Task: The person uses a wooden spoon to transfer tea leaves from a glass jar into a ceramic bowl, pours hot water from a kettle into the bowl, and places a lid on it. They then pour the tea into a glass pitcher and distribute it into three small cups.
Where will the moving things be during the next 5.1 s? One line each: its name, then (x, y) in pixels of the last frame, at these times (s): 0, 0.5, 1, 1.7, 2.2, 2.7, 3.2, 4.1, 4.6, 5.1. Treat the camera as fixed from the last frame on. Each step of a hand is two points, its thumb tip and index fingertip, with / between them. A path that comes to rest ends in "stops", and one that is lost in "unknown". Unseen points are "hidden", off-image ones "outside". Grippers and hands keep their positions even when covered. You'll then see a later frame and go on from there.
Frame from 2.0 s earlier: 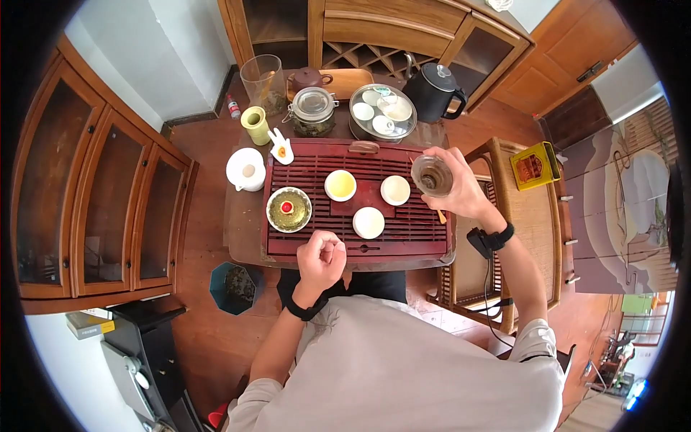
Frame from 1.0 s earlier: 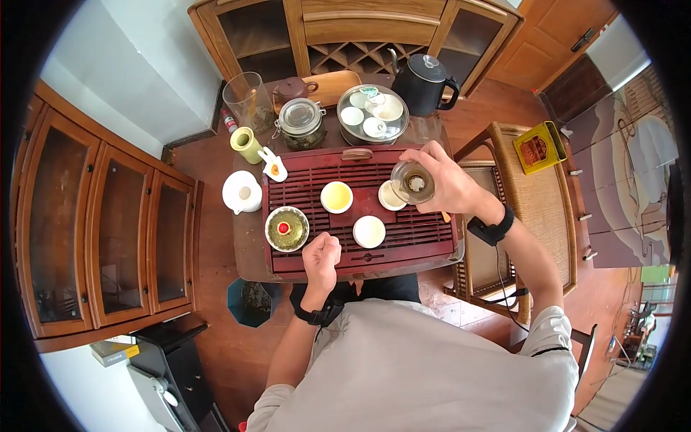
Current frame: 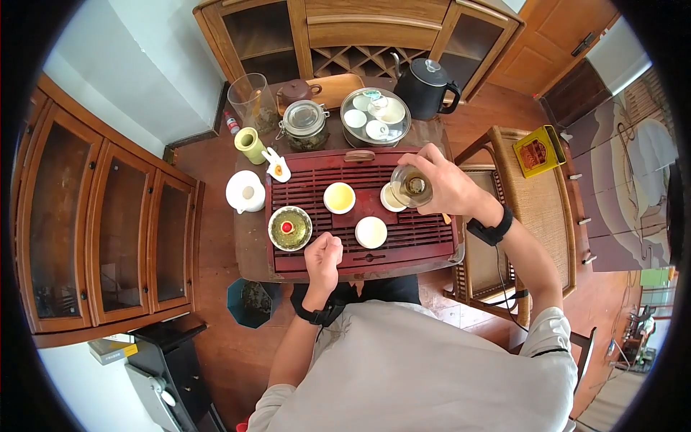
glass pitcher: (411, 186) (410, 186) (411, 186) (411, 186) (411, 185) (413, 180) (429, 179) (391, 227) (383, 227) (381, 226)
right hand: (422, 207)/(403, 163) (422, 206)/(402, 164) (423, 206)/(402, 164) (424, 206)/(403, 163) (424, 207)/(403, 164) (419, 202)/(405, 158) (422, 203)/(423, 155) (398, 249)/(389, 200) (392, 247)/(381, 200) (393, 248)/(377, 200)

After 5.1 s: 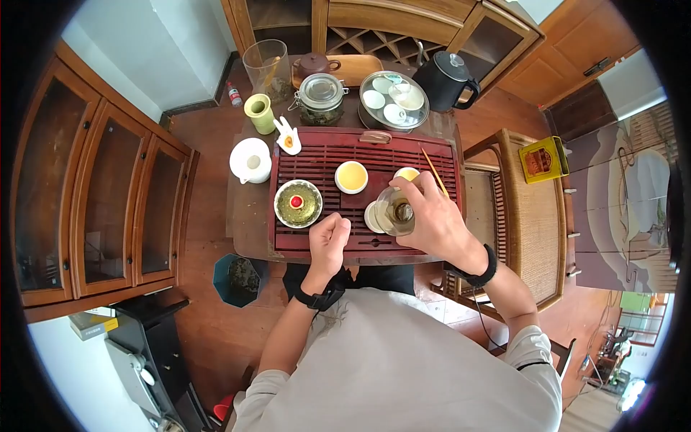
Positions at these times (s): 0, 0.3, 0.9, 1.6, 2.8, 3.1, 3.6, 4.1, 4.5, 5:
glass pitcher: (396, 211) (396, 210) (395, 211) (394, 212) (400, 208) (408, 204) (432, 193) (465, 154) (462, 142) (460, 142)
right hand: (405, 235)/(395, 183) (404, 233)/(395, 182) (402, 231)/(394, 182) (403, 232)/(392, 184) (406, 231)/(399, 181) (405, 226)/(406, 176) (419, 216)/(432, 165) (451, 167)/(472, 137) (450, 154)/(475, 128) (448, 155)/(474, 125)

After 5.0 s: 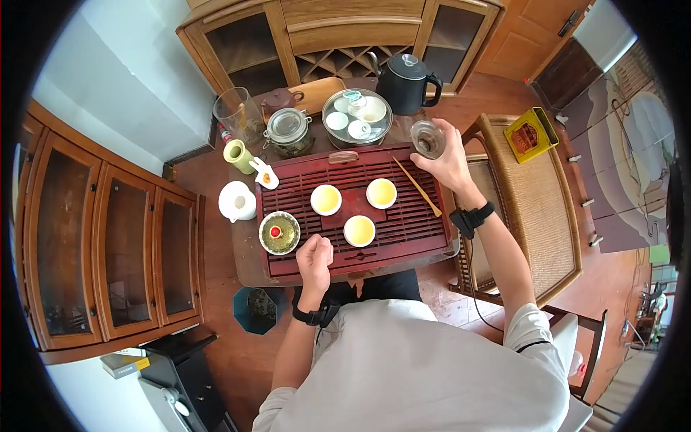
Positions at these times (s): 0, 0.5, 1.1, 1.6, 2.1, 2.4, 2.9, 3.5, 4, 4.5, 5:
right hand: (415, 157)/(436, 120) (415, 162)/(438, 122) (410, 165)/(440, 118) (418, 165)/(437, 115) (423, 168)/(433, 115) (416, 201)/(437, 155) (382, 214)/(397, 168) (380, 207)/(380, 163) (382, 201)/(381, 162) (366, 205)/(359, 157) (335, 212)/(309, 177)

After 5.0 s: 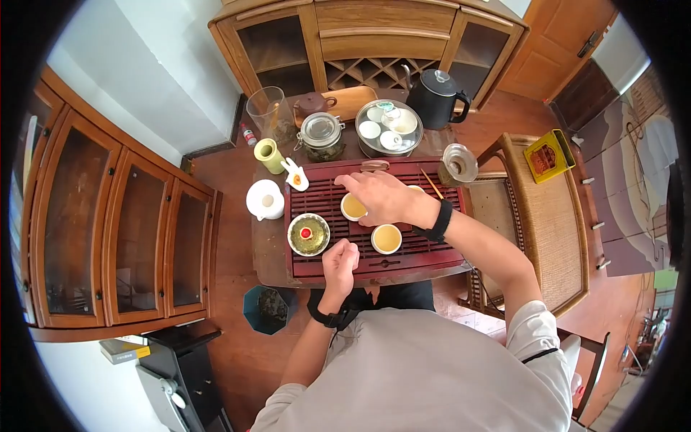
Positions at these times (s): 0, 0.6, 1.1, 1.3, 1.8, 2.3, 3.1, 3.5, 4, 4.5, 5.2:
right hand: (364, 218)/(342, 182) (360, 216)/(337, 183) (390, 235)/(389, 193) (390, 256)/(392, 217) (384, 253)/(389, 216) (384, 251)/(387, 213) (408, 216)/(429, 184) (407, 216)/(426, 186) (408, 215)/(426, 186) (417, 224)/(439, 223) (421, 236)/(429, 253)

